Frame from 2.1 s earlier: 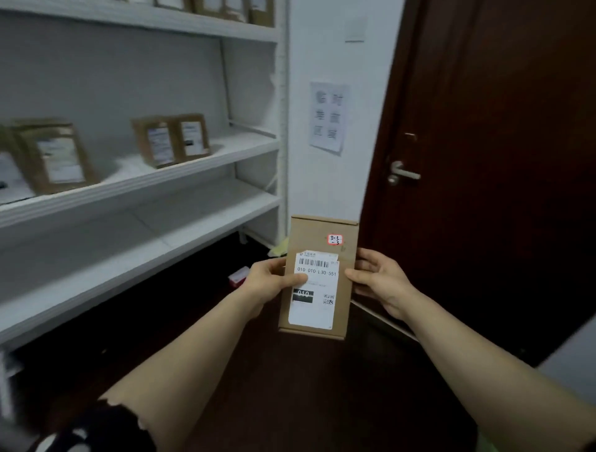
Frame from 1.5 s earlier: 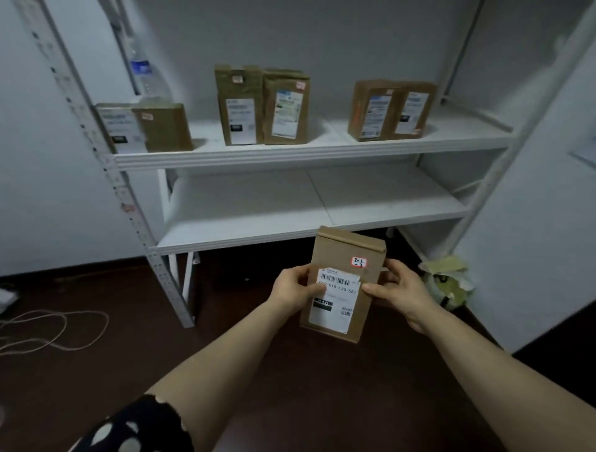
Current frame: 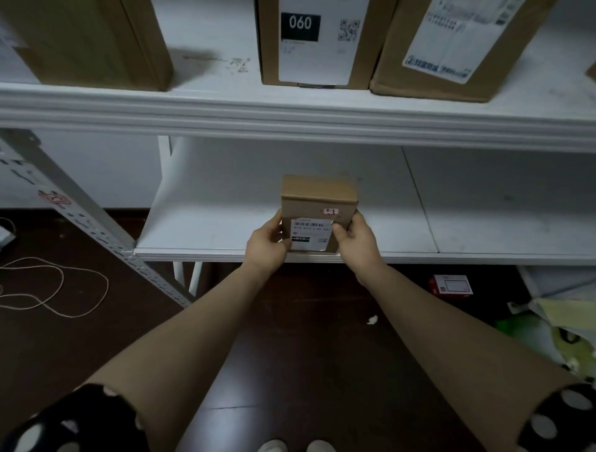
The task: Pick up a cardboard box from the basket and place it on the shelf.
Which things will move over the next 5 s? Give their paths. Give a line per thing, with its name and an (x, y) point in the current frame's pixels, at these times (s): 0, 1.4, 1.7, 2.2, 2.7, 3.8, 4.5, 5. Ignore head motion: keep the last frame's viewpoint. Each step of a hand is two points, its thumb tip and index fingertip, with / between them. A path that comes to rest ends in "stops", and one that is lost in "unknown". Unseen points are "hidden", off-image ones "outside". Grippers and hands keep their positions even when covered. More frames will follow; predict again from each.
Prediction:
flat cardboard box with 010 label: (317, 214) (324, 204) stops
left hand: (289, 248)/(289, 213) (303, 239)/(302, 206) (299, 248)/(281, 214) (460, 364)/(453, 300) unknown
right hand: (337, 224)/(339, 210) (339, 227)/(343, 205) (345, 240)/(361, 213) (501, 380)/(521, 335) unknown

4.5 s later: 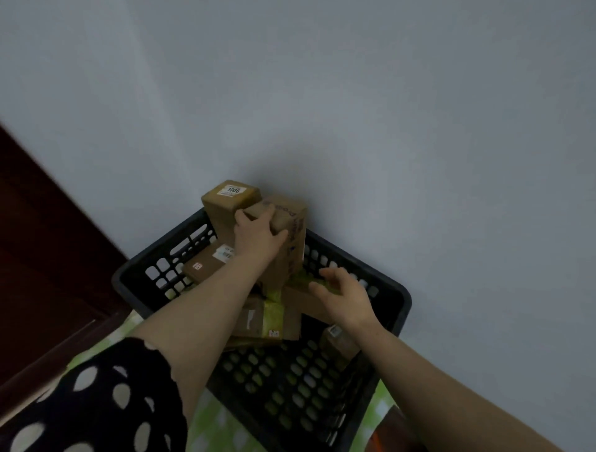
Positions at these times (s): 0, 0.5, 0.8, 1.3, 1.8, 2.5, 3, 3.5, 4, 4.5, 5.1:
tall cardboard box with 3-1-9 sticker: (277, 244) (219, 276) (19, 432) hidden hidden hidden hidden hidden hidden hidden hidden
left hand: (287, 227)/(269, 199) (199, 329)/(156, 278) outside unknown
right hand: (310, 281)/(319, 267) (291, 260)/(284, 292) (141, 341)/(141, 363) unknown

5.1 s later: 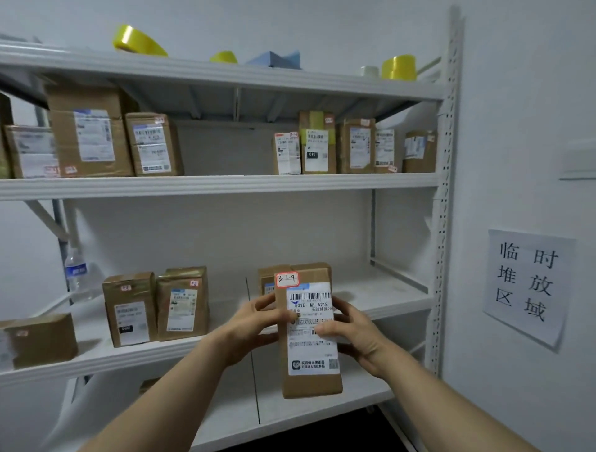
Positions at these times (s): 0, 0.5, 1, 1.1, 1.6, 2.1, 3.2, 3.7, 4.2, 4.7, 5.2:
tall cardboard box with 3-1-9 sticker: (308, 332) (332, 280) (390, 234) (397, 226) (409, 191) (388, 167) (357, 156) (349, 155) (344, 155) (348, 154) (400, 139)
small cardboard box with 3-1-8 sticker: (386, 150) (386, 150) (386, 150) (386, 150) (386, 150) (393, 149) (379, 150) (372, 149) (361, 149) (358, 150) (361, 145)
left hand: (296, 320)/(297, 303) (329, 281)/(321, 267) (382, 240)/(364, 230) (390, 235)/(372, 224) (406, 200)/(393, 188) (384, 179)/(373, 171) (351, 164)/(345, 161) (345, 163)/(337, 160) (339, 163)/(333, 160) (343, 161)/(336, 159) (394, 146)/(388, 143)
right hand: (314, 335)/(314, 301) (338, 283)/(336, 260) (396, 255)/(389, 236) (402, 247)/(396, 231) (409, 204)/(406, 193) (411, 155)/(399, 161) (386, 156)/(384, 160) (378, 157)/(374, 158) (365, 159)/(364, 159) (360, 155)/(364, 155) (398, 158)/(392, 142)

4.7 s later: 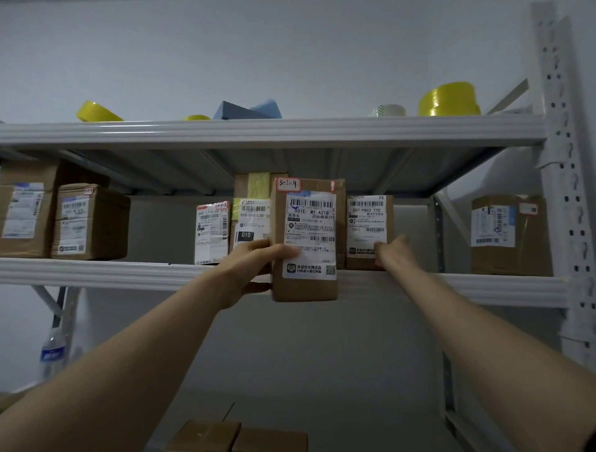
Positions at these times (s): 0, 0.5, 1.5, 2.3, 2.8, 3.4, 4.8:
tall cardboard box with 3-1-9 sticker: (305, 240) (422, 211) (436, 224) (432, 225) (423, 226) hidden hidden
left hand: (297, 253)/(295, 248) (413, 226)/(406, 221) (429, 258)/(422, 234) (432, 261)/(421, 246) (463, 308)/(463, 282) unknown
right hand: (370, 241)/(386, 241) (426, 251)/(420, 219) (432, 249)/(438, 239) (433, 254)/(442, 240) (497, 311)/(531, 268) unknown

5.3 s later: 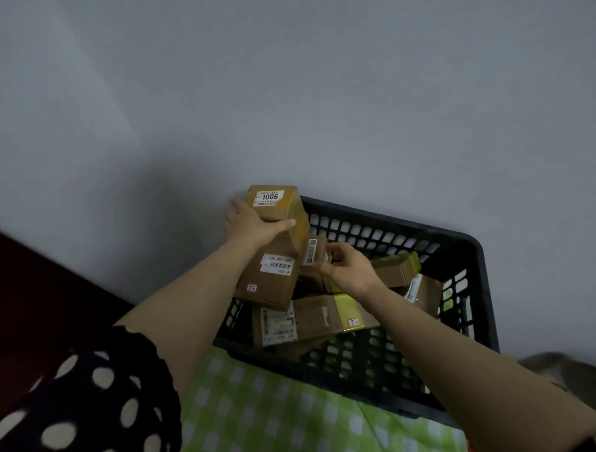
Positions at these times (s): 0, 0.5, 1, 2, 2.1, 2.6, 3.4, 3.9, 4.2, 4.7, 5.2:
cardboard box with yellow-taped end: (277, 217) (270, 220) (187, 359) hidden hidden hidden hidden hidden hidden hidden hidden
left hand: (295, 221)/(233, 197) (269, 225)/(236, 203) (130, 384)/(144, 355) unknown
right hand: (312, 261)/(323, 244) (316, 242)/(328, 254) (239, 300)/(238, 295) unknown

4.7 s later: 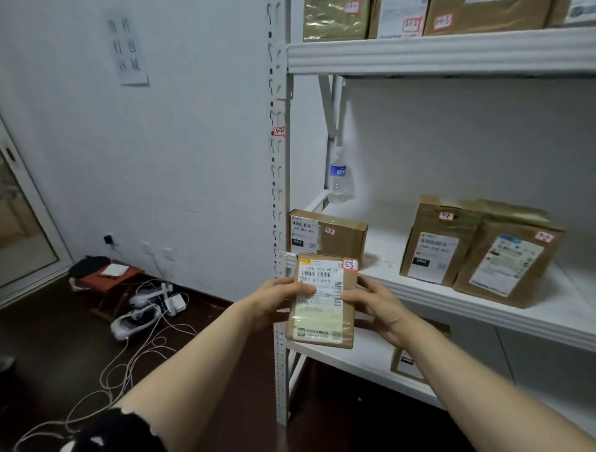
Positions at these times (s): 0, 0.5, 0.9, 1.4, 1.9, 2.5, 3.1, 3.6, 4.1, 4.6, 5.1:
cardboard box with yellow-taped end: (323, 300) (312, 287) (328, 305) (391, 245) (413, 267) (422, 273) (406, 265) (403, 258) (404, 247) (405, 222) (399, 237)
taped cardboard box with blue-green label: (508, 256) (508, 256) (508, 256) (508, 256) (504, 253) (533, 256) stops
tall cardboard box with 060 label: (440, 241) (440, 241) (440, 241) (440, 241) (440, 241) (440, 241) (437, 240) (457, 242) (460, 243) stops
left hand: (314, 291)/(316, 289) (306, 280)/(307, 274) (320, 298)/(335, 273) (391, 244)/(395, 207) (418, 260)/(418, 231) (426, 268)/(426, 238) (410, 259)/(409, 227) (406, 253)/(404, 217) (407, 242)/(407, 203) (411, 224)/(412, 184) (406, 239)/(406, 206)
right hand: (336, 298)/(341, 276) (324, 287)/(339, 264) (339, 311)/(357, 263) (470, 220)/(485, 172) (516, 248)/(513, 211) (547, 251)/(540, 217) (444, 225)/(445, 186) (466, 225)/(458, 194) (467, 230)/(462, 193) (458, 215)/(443, 194) (419, 228)/(421, 187)

